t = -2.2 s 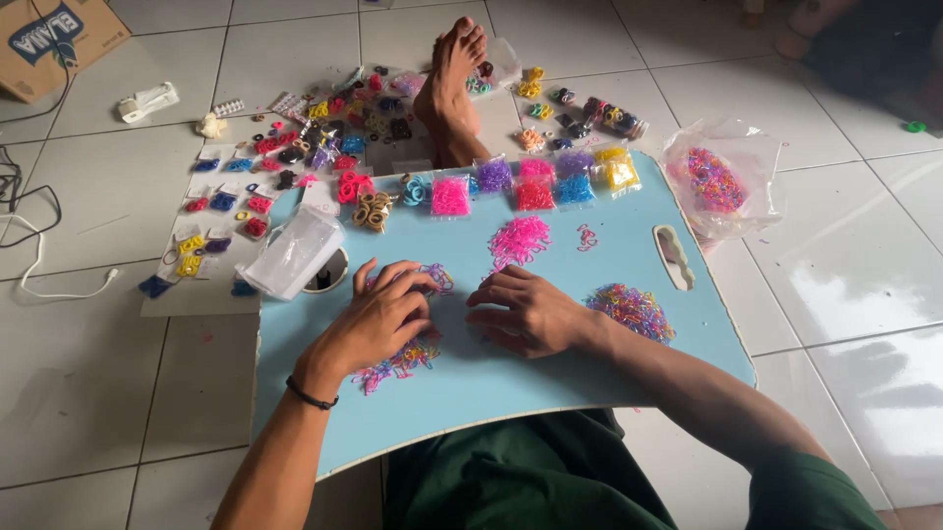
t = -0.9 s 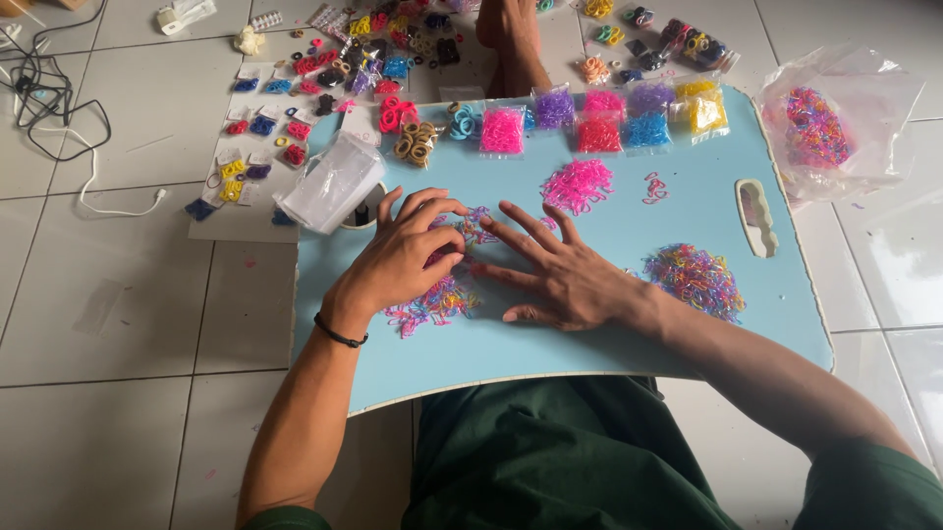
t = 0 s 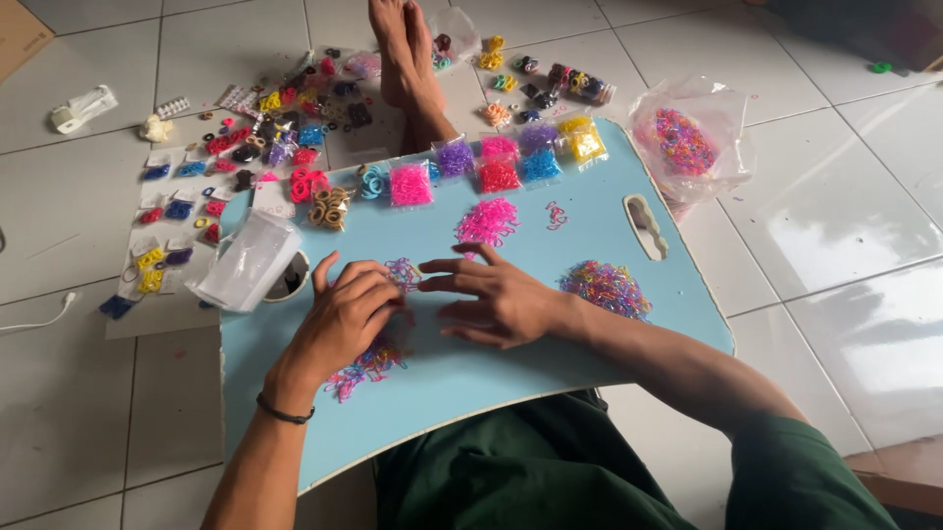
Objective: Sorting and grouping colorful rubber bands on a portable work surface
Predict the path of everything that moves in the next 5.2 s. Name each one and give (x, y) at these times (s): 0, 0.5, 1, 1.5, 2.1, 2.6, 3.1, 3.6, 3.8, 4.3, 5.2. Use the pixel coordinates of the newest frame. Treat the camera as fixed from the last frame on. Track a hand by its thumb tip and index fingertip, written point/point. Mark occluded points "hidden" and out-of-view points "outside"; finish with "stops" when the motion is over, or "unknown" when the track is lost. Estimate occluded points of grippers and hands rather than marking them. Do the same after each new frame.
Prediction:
small bunch of mixed rubber bands: hidden hidden (430, 312) (448, 322) (448, 325) (432, 314) (429, 317) (449, 329) stops
pink rubber band: hidden hidden hidden hidden hidden hidden (430, 312) (469, 260) (492, 219) hidden hidden
left hand: (394, 309)/(396, 301) (400, 309)/(404, 300) (426, 310)/(430, 290) (401, 310)/(402, 300) (413, 313)/(409, 307) (428, 316)/(427, 308) (430, 316)/(424, 293) (412, 300)/(415, 291) (398, 298)/(397, 290) (391, 324)/(385, 311) (394, 314)/(395, 308)
right hand: (443, 334)/(442, 316) (439, 310)/(420, 279) (432, 321)/(433, 304) (444, 321)/(453, 315) (444, 312)/(448, 305) (437, 314)/(439, 308) (430, 320)/(435, 313) (470, 257)/(474, 256) (495, 214)/(498, 216) (422, 370)/(397, 335) (480, 293)/(450, 289)

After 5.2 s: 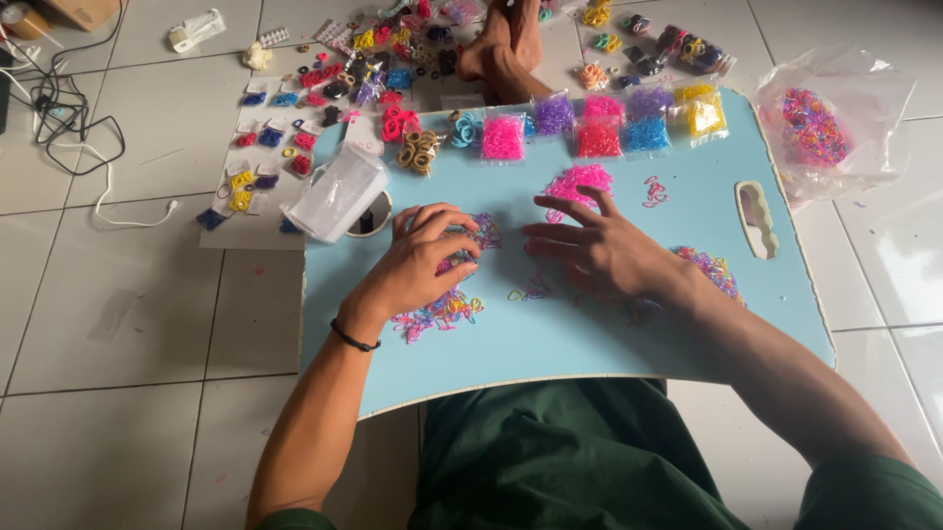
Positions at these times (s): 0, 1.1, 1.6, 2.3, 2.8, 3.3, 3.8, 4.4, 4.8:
left hand: (471, 266)/(474, 260) (470, 260)/(474, 251) (470, 262)/(474, 249) (473, 265)/(474, 259) (485, 263)/(488, 257) (515, 301)/(509, 294) (504, 278)/(504, 273) (490, 252)/(500, 245) (479, 250)/(497, 248)
right hand: (565, 259)/(535, 250) (557, 219)/(567, 224) (574, 198)/(581, 196) (627, 198)/(621, 159) (549, 287)/(542, 281) (550, 286)/(548, 281) (543, 302)/(539, 295) (554, 274)/(540, 271) (536, 300)/(519, 278)

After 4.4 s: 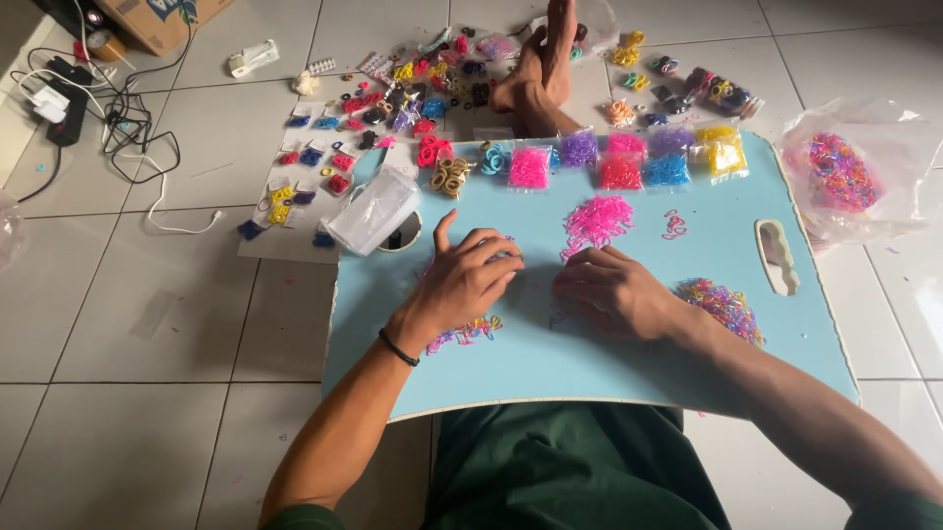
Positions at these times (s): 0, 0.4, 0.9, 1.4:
left hand: (509, 272)/(519, 266) (499, 270)/(516, 269) (485, 261)/(495, 258) (497, 284)/(469, 299)
right hand: (570, 296)/(556, 293) (551, 320)/(536, 298) (586, 266)/(586, 265) (579, 274)/(581, 271)

